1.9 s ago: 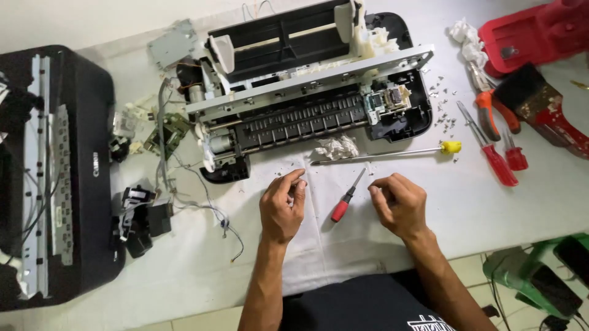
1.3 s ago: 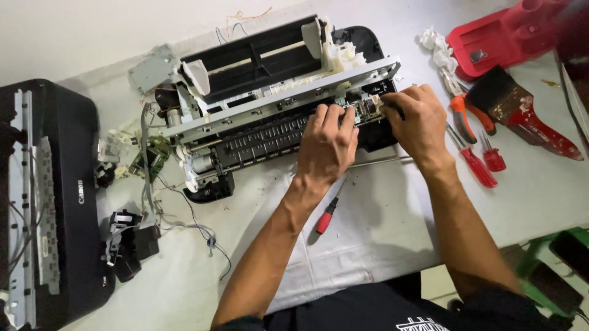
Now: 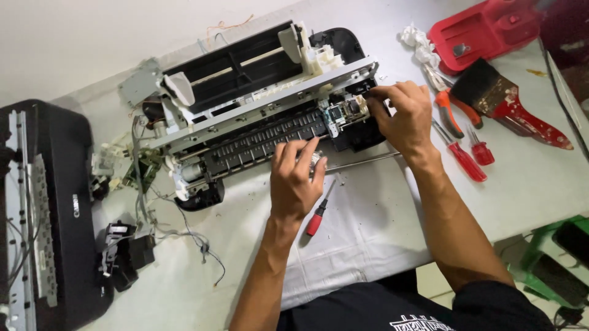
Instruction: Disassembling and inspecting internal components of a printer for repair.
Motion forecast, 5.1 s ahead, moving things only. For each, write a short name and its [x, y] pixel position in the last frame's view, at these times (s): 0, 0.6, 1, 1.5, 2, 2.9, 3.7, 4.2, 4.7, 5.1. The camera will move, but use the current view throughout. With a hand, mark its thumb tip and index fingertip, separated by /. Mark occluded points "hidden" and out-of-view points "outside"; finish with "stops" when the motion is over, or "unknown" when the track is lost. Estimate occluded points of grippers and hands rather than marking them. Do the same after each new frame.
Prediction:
black plastic bracket: [118, 232] [118, 232] [118, 232] [118, 232] [118, 232] hidden hidden [49, 227] [248, 223] [262, 218]
left hand: [323, 158]/[316, 139] [292, 188]/[283, 174] [292, 190]/[284, 177] [289, 189]/[283, 178] [288, 188]/[281, 176] [121, 213]/[112, 219] [95, 219]/[73, 205] [72, 229]/[44, 220] [228, 234]/[223, 218] [207, 234]/[201, 219]
right hand: [370, 99]/[372, 91] [360, 97]/[362, 95] [366, 93]/[368, 94] [367, 91]/[370, 91] [368, 93]/[370, 93] [264, 247]/[258, 247] [269, 234]/[263, 236] [267, 234]/[261, 234] [267, 232]/[259, 216] [278, 218]/[272, 215]

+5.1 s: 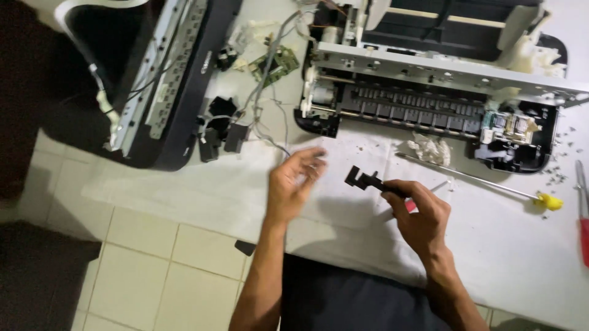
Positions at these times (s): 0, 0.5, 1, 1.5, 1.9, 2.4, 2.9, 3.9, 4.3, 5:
black plastic bracket: [372, 182] [355, 190] [355, 200] [354, 201] [355, 201] [357, 196] stops
white plastic lever: hidden hidden hidden hidden hidden hidden [243, 99] [458, 165] [527, 152] [500, 149]
left hand: [326, 167]/[323, 149] [240, 108]/[245, 99] [241, 104]/[245, 99] [247, 111]/[249, 99] [238, 100]/[248, 81] [244, 102]/[244, 97] [234, 100]/[234, 96] [451, 171]/[454, 184] [438, 170]/[444, 169] [444, 178]/[456, 174]
right hand: [386, 190]/[387, 184] [372, 194]/[372, 187] [369, 196]/[369, 185] [370, 196]/[368, 186] [372, 196]/[370, 187] [379, 192]/[377, 184] [380, 192]/[378, 184] [483, 171]/[483, 168] [562, 151]/[562, 155] [526, 151]/[528, 148]

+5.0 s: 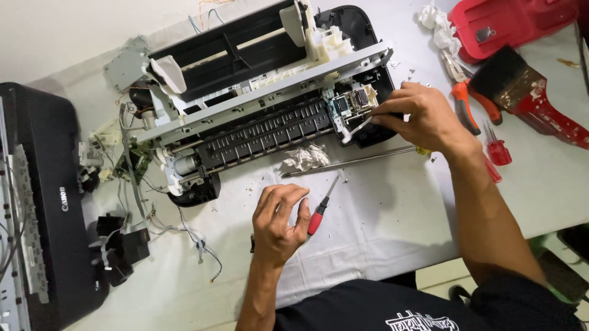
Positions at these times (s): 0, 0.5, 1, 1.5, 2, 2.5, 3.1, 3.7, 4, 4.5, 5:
left hand: [304, 197]/[309, 190] [325, 188]/[330, 179] [326, 173]/[331, 166] [337, 131]/[340, 135] [339, 135]/[341, 138] [340, 135]/[343, 136] [338, 137]/[340, 127] [334, 139]/[341, 131] [334, 140]/[339, 132] [334, 148]/[344, 134] [333, 149]/[341, 137]
right hand: [376, 120]/[375, 116] [372, 124]/[372, 116] [380, 122]/[381, 115] [379, 121]/[381, 116] [378, 124]/[377, 116] [373, 125]/[373, 118] [374, 124]/[375, 118] [374, 123]/[374, 116] [378, 122]/[373, 120] [380, 127]/[375, 124] [389, 121]/[383, 118]

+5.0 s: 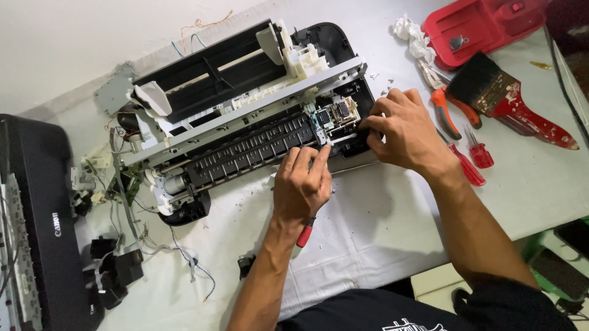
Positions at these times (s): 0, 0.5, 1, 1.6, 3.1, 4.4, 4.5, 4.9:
black plastic bracket: [246, 265] [246, 265] [246, 265] [266, 250] [270, 213] [260, 225] [260, 225] [256, 232]
left hand: [320, 162]/[327, 149] [325, 145]/[328, 147] [328, 150]/[328, 151] [274, 254]/[268, 234] [262, 201]/[265, 193] [245, 233]/[235, 209] [258, 232]/[245, 208] [266, 230]/[255, 217]
right hand: [372, 131]/[366, 129] [369, 132]/[364, 131] [374, 131]/[367, 130] [364, 142]/[351, 151] [300, 204]/[288, 198] [299, 195]/[288, 194] [299, 194]/[288, 193] [302, 191]/[288, 190]

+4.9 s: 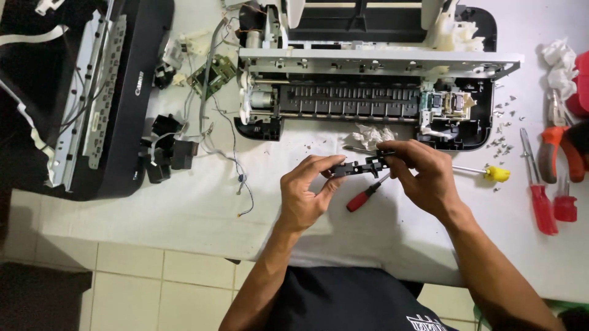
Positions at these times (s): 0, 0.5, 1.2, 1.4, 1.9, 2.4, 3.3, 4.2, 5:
black plastic bracket: [363, 165] [366, 162] [377, 151] [375, 153] [379, 160] [386, 152] [417, 137] [427, 136] [495, 123]
left hand: [345, 175]/[345, 158] [342, 172]/[338, 154] [345, 158]/[347, 166] [344, 159]/[344, 174] [366, 169]/[352, 134] [372, 161]/[370, 158] [367, 148]/[363, 139] [411, 161]/[404, 124] [450, 139]/[476, 100]
right hand: [389, 157]/[379, 149] [394, 159]/[387, 140] [394, 163]/[400, 128] [394, 163]/[394, 147] [403, 156]/[397, 154] [403, 155]/[399, 153] [436, 141]/[440, 137] [495, 132]/[509, 113] [523, 126]/[526, 115]

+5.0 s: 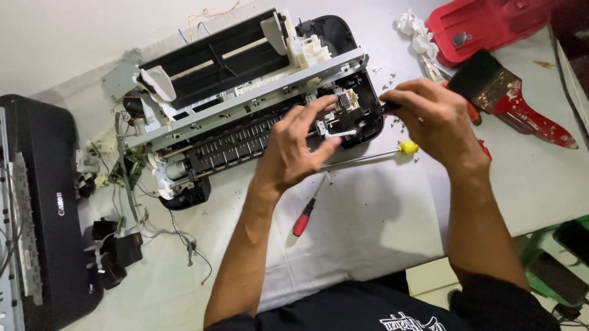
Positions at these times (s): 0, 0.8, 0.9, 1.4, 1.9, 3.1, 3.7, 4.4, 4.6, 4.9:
black plastic bracket: [359, 115] [369, 108] [371, 107] [368, 107] [369, 105] [368, 105] [368, 104] [360, 109] [356, 120] [354, 119]
white plastic lever: [341, 134] [341, 134] [341, 134] [351, 129] [348, 122] [331, 115] [330, 118] [332, 124] hidden hidden
left hand: [335, 141]/[335, 102] [332, 128]/[330, 132] [328, 130]/[326, 133] [338, 125]/[332, 134] [343, 132]/[332, 128] [332, 119]/[330, 111] [330, 126]/[327, 109] [338, 131]/[333, 118] [336, 132]/[333, 122] [336, 133]/[334, 124]
right hand: [390, 104]/[385, 95] [397, 96]/[392, 85] [398, 96]/[391, 85] [395, 99]/[390, 88] [396, 97]/[392, 86] [401, 98]/[394, 86] [403, 97]/[397, 85] [388, 108]/[382, 95] [386, 111]/[378, 99] [385, 111]/[376, 98]

